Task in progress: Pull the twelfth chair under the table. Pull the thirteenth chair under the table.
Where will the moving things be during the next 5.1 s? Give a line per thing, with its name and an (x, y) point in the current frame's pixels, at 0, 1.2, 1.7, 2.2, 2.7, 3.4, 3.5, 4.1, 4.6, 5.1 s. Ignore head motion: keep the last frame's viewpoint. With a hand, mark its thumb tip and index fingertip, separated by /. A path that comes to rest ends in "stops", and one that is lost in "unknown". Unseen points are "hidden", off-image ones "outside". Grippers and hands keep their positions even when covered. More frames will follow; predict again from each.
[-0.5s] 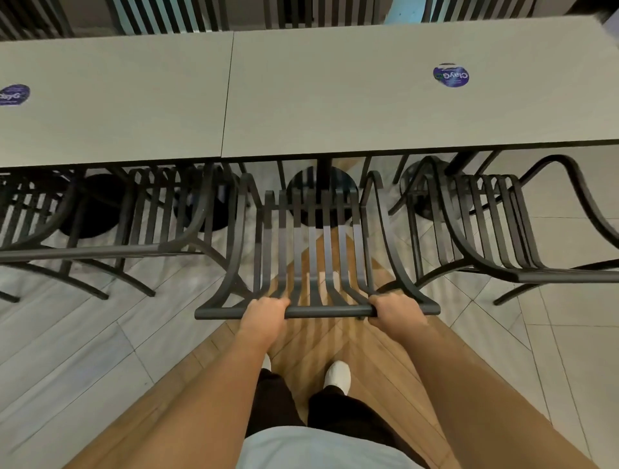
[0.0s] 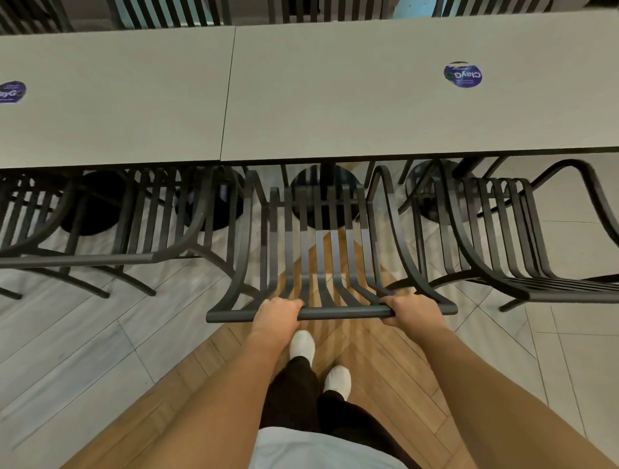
dark gray slatted armchair: (324, 256) (328, 232) (326, 222) stops
dark gray slatted armchair: (506, 239) (506, 239) (506, 239) (506, 239) (506, 239) (506, 239) (515, 245) (548, 247) (569, 232) (589, 210)
left hand: (287, 308)/(299, 299) (324, 262)/(318, 253) (376, 232)/(367, 231) (520, 248)/(504, 247) (594, 240)/(577, 241) outside/(602, 278) outside/(594, 287) outside outside outside/(607, 242)
right hand: (381, 316)/(380, 302) (385, 265)/(388, 254) (455, 236)/(457, 248) (603, 265)/(598, 274) outside outside outside outside outside outside

